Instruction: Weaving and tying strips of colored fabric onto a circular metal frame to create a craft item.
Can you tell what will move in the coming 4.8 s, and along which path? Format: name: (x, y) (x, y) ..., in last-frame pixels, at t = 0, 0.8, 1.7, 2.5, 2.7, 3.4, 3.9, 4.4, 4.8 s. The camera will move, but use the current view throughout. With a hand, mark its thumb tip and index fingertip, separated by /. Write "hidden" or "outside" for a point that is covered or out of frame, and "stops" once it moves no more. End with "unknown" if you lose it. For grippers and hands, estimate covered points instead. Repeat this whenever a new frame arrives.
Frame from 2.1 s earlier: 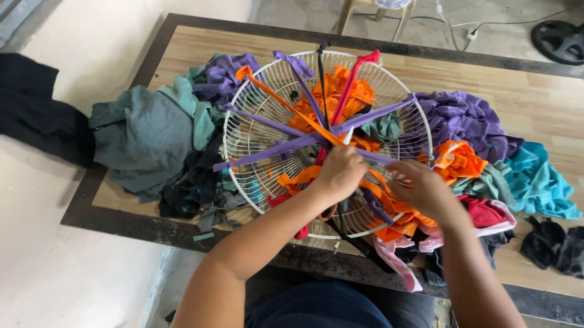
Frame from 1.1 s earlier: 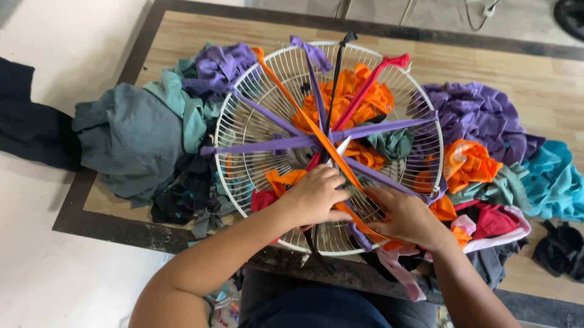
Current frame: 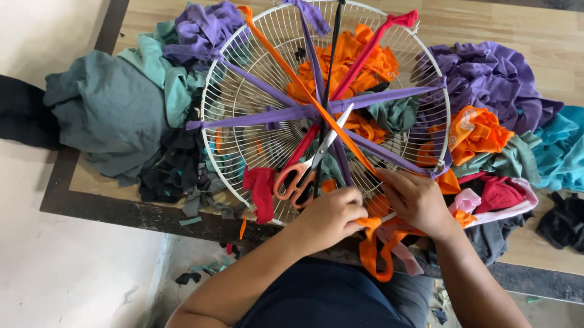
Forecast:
round white wire fan guard frame: (325, 114) (320, 114) (322, 95) (322, 93) (320, 93) (323, 90) (321, 92) (325, 94) (323, 97)
long orange fabric strip: (321, 111) (320, 114) (325, 100) (326, 101) (323, 100) (325, 90) (323, 94) (326, 99) (327, 101)
orange-handled scissors: (310, 164) (310, 164) (310, 164) (310, 164) (310, 164) (277, 136) (406, 138) (437, 161) (422, 165)
left hand: (363, 228)/(365, 218) (400, 250)/(409, 240) (373, 210)/(381, 201) (365, 208)/(370, 198) (363, 208)/(367, 203) (366, 208)/(369, 204) (365, 203)/(366, 202) (364, 208)/(380, 213) (377, 215)/(388, 216)
right hand: (385, 188)/(380, 168) (395, 207)/(392, 196) (379, 219)/(377, 209) (377, 205)/(365, 193) (367, 205)/(360, 193) (297, 132)/(286, 122) (409, 142)/(405, 125) (452, 161)/(440, 152) (376, 205)/(381, 195)

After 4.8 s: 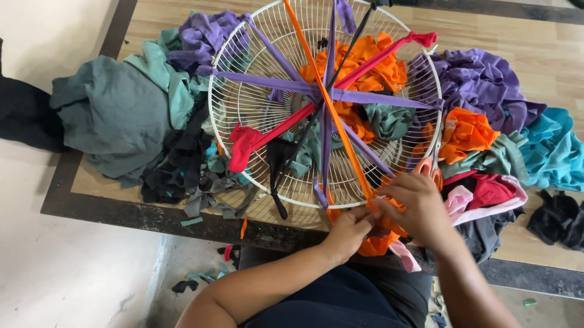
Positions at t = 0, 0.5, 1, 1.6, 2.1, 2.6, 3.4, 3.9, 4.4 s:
orange-handled scissors: (433, 155) (433, 155) (433, 155) (433, 155) (433, 155) (433, 155) (433, 155) (433, 155) (417, 166)
left hand: (375, 213)/(386, 216) (362, 211)/(375, 213) (360, 210)/(370, 211) (353, 210)/(362, 209) (355, 211)/(367, 212) (354, 209)/(366, 212) (354, 207)/(363, 206) (355, 207)/(363, 210) (357, 210)/(359, 210)
right hand: (376, 202)/(380, 193) (371, 206)/(377, 205) (363, 220)/(364, 211) (353, 225)/(358, 218) (333, 125)/(337, 88) (335, 110)/(334, 100) (332, 118)/(338, 92) (416, 148)/(416, 134) (416, 186)/(425, 164)

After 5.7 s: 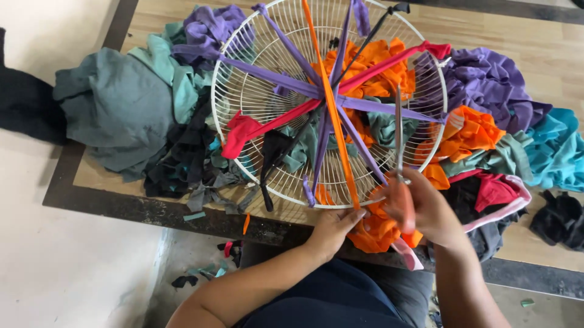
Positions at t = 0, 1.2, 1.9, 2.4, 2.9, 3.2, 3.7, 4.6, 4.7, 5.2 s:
round white wire fan guard frame: (328, 98) (345, 106) (345, 106) (345, 106) (345, 106) (345, 106) (345, 106) (345, 106) (339, 105) (344, 115)
long orange fabric strip: (330, 102) (338, 115) (345, 118) (348, 122) (349, 122) (347, 123) (348, 123) (342, 95) (352, 105) (345, 126)
orange-handled scissors: (400, 173) (414, 186) (451, 224) (435, 221) (429, 223) (425, 226) (477, 163) (478, 168) stops
left hand: (361, 212)/(367, 209) (371, 234)/(381, 214) (368, 226)/(373, 198) (374, 231)/(381, 204) (374, 233)/(382, 205) (372, 232)/(381, 204) (382, 249)/(392, 222) (372, 253)/(381, 239) (368, 240)/(380, 224) (350, 233)/(352, 225)
right hand: (387, 209)/(390, 175) (428, 210)/(413, 185) (484, 258)/(437, 220) (459, 243)/(428, 224) (442, 243)/(413, 223) (447, 248)/(418, 232) (479, 188)/(492, 165) (351, 119)/(356, 114) (366, 138)/(370, 132) (373, 232)/(383, 230)

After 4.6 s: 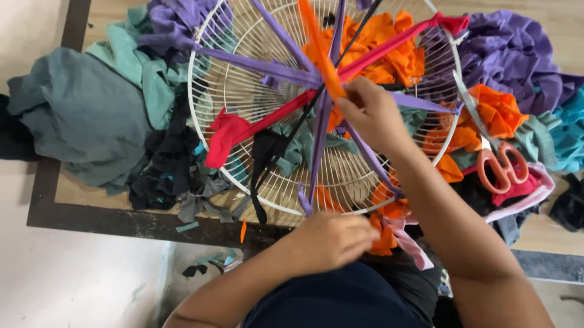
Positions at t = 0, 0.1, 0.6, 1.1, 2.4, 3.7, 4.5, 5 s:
round white wire fan guard frame: (325, 93) (321, 93) (329, 102) (319, 91) (324, 84) (334, 80) stops
long orange fabric strip: (328, 73) (341, 86) (335, 109) (325, 105) (324, 96) (328, 80) stops
left hand: (369, 258)/(379, 241) (365, 241)/(377, 223) (345, 233)/(347, 224) (336, 222)/(353, 209) (345, 218)/(346, 204) (336, 217)/(339, 211) (333, 196)/(330, 182) (340, 195)/(328, 191)
right hand: (340, 101)/(347, 94) (358, 124)/(363, 116) (371, 228)/(382, 225) (360, 231)/(363, 224) (356, 216)/(342, 196) (347, 210)/(344, 201) (344, 209)/(342, 198) (344, 184)/(345, 178)

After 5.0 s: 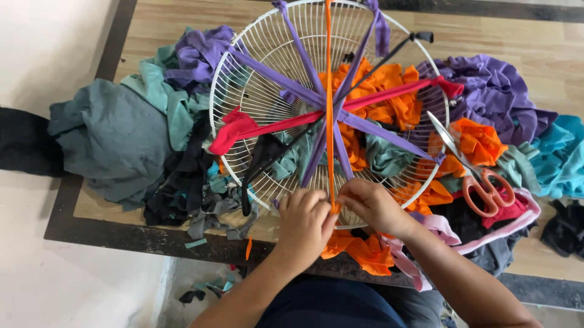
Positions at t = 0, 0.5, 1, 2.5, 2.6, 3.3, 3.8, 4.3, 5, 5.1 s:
long orange fabric strip: (329, 111) (325, 114) (322, 113) (321, 112) (320, 110) (320, 112) (321, 112) (326, 113) (318, 47) (314, 52)
left hand: (337, 214)/(326, 210) (332, 222)/(324, 216) (327, 223)/(323, 216) (311, 211)/(310, 207) (312, 207)/(314, 203) (315, 212)/(314, 204) (316, 212)/(315, 206) (321, 213)/(318, 198) (331, 143)/(324, 129) (329, 132)/(314, 119)
right hand: (341, 204)/(342, 198) (330, 194)/(335, 199) (333, 217)/(335, 207) (329, 221)/(335, 211) (329, 226)/(331, 217) (334, 216)/(326, 205) (324, 177)/(320, 169) (333, 188)/(325, 182) (342, 70)/(335, 53) (328, 90)/(320, 74)

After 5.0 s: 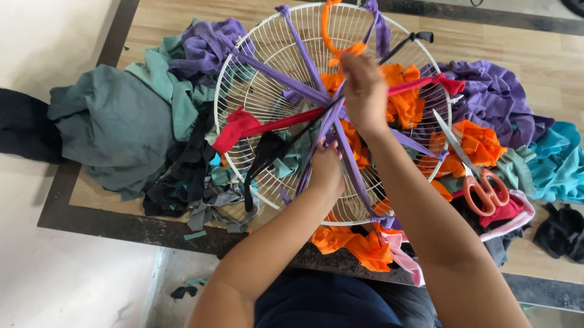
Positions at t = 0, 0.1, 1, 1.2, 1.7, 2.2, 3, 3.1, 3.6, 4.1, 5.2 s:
long orange fabric strip: (332, 47) (327, 52) (333, 68) (340, 93) (336, 124) (335, 132) (331, 136) (329, 138) stops
left hand: (336, 144)/(330, 130) (336, 133)/(321, 120) (330, 131)/(333, 124) (331, 154)/(334, 154) (340, 214)/(335, 211) (341, 206)/(343, 208) (328, 244)/(325, 240) (329, 244)/(326, 241) (320, 233)/(329, 234) (318, 237)/(322, 235) (316, 241)/(328, 220)
right hand: (354, 71)/(349, 54) (339, 90)/(332, 74) (331, 113)/(334, 95) (346, 173)/(346, 143) (363, 187)/(353, 170) (341, 222)/(341, 206) (340, 221)/(341, 214) (336, 222)/(337, 216) (329, 226)/(326, 217) (329, 241)/(321, 218) (338, 246)/(329, 236)

